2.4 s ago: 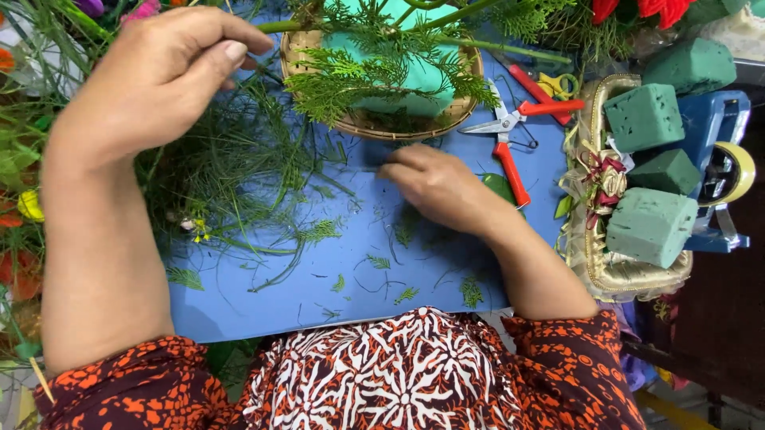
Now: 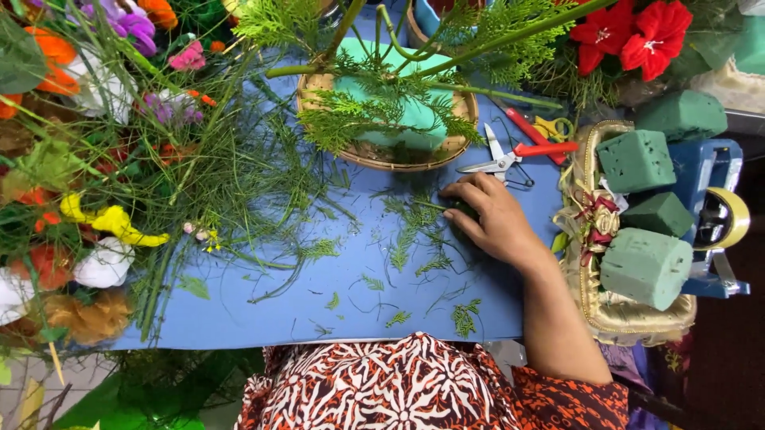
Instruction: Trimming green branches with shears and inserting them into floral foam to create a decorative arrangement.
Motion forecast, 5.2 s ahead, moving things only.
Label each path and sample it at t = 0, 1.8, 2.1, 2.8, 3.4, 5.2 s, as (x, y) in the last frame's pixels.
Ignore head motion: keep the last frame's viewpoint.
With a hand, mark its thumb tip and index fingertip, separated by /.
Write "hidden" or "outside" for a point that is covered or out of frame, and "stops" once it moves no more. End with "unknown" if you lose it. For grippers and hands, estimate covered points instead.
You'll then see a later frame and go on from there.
right hand: (447, 211)/(444, 193) (445, 211)/(445, 195) (446, 209)/(444, 195) (449, 206)/(449, 193) (451, 175)/(459, 144) (454, 172)/(463, 139)

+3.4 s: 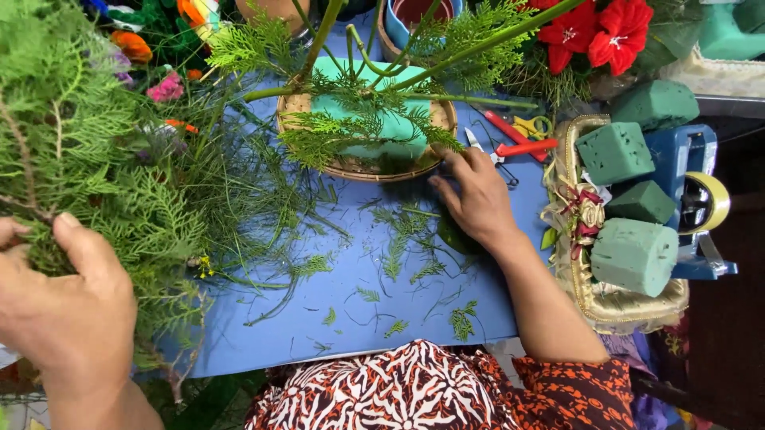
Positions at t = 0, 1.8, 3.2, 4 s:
large cypress branch: (72, 197) hidden (113, 125) (127, 153)
right hand: (433, 179)/(438, 149) (436, 176)/(442, 143) (490, 160)/(492, 155) (514, 160)/(513, 152)

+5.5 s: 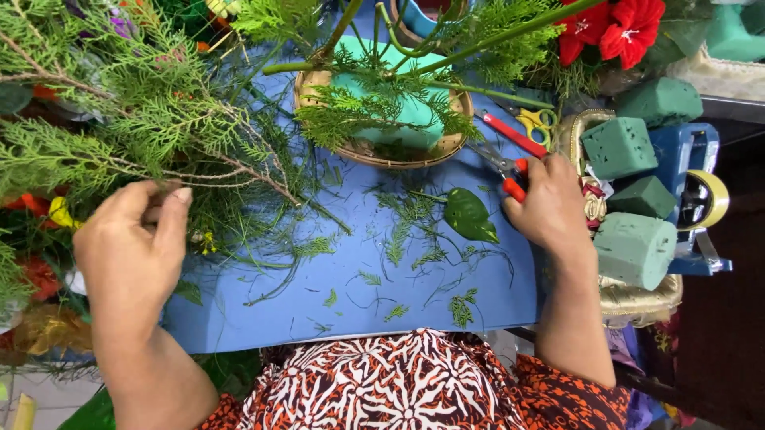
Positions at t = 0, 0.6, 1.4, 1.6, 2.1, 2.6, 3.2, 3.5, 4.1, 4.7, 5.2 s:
red-handled shears: (506, 168) (506, 207) (330, 168) (314, 169) (308, 159) (284, 168) (288, 131) (268, 144) (260, 148) (253, 146) (251, 148)
large cypress branch: (132, 119) (132, 119) (132, 119) (132, 119) (132, 119) (185, 114) (159, 120) (159, 120) (147, 139) (151, 140) (148, 145)
small cypress sprig: hidden hidden hidden hidden hidden hidden hidden hidden (178, 70) (186, 66) (192, 63)
left hand: (179, 194)/(172, 189) (95, 137)/(79, 127) (156, 182)/(151, 140) unknown
right hand: (508, 196)/(530, 165) (513, 237)/(508, 194) (338, 202)/(348, 183) (325, 205)/(325, 185) (311, 190)/(322, 180) (293, 201)/(317, 192) (289, 166)/(304, 160) (271, 177)/(299, 170) (258, 182)/(281, 150) (250, 175)/(284, 162) (252, 180)/(283, 163)

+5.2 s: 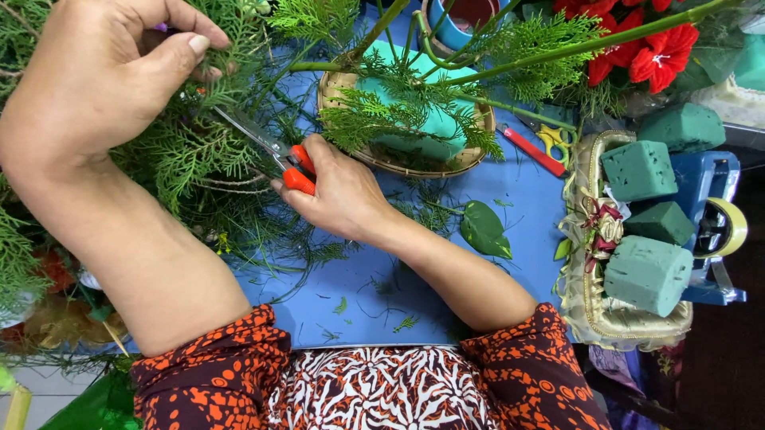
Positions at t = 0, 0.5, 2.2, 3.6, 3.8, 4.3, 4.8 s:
red-handled shears: (279, 153) (280, 154) (381, 230) stops
large cypress branch: (179, 146) (182, 144) (153, 113) stops
small cypress sprig: (229, 66) (231, 65) outside hidden hidden hidden hidden
left hand: (201, 39)/(220, 42) (208, 44)/(219, 42) (139, 24)/(98, 67) (362, 81)/outside (342, 88)/outside (323, 84)/outside (315, 81)/(302, 16)
right hand: (277, 185)/(308, 168) (277, 185)/(309, 173) (388, 245)/(401, 199) (438, 102)/(460, 109) (442, 101)/(463, 112) (453, 103)/(482, 123) (450, 113)/(450, 113)

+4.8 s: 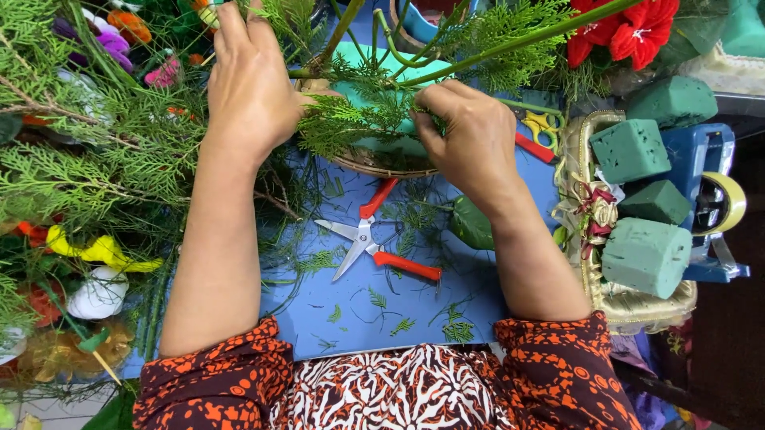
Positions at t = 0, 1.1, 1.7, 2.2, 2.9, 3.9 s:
left hand: (283, 91)/(261, 26) (280, 90)/(262, 29) (282, 93)/(262, 26) (282, 94)/(264, 30) (276, 96)/(269, 40) (277, 97)/(272, 78)
right hand: (421, 112)/(422, 112) (418, 119)/(425, 116) (426, 125)/(428, 120) (422, 130)/(425, 125) (414, 122)/(417, 121) (441, 124)/(437, 94)

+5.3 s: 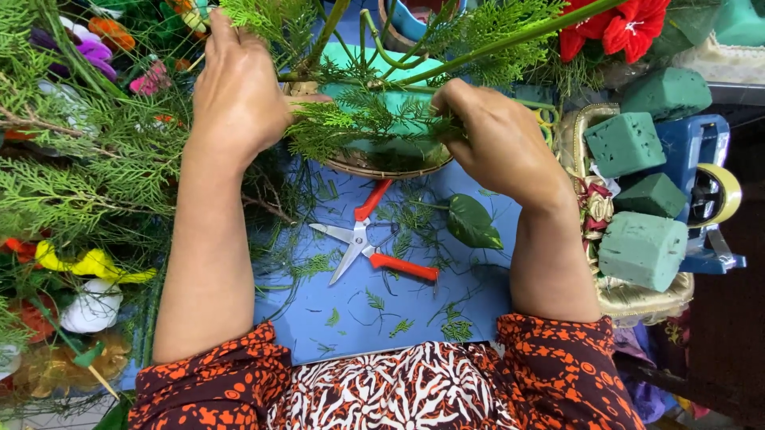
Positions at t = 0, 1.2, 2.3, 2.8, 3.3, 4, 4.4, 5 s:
small cypress sprig: hidden hidden hidden (389, 142) (438, 137) (442, 136) (443, 171) (343, 90)
right hand: (447, 135)/(445, 112) (445, 132)/(443, 115) (476, 141)/(492, 109) (505, 146)/(519, 111) (465, 154)/(467, 117) (486, 118)/(502, 105) (444, 221)/(465, 184) (506, 100)/(505, 107)

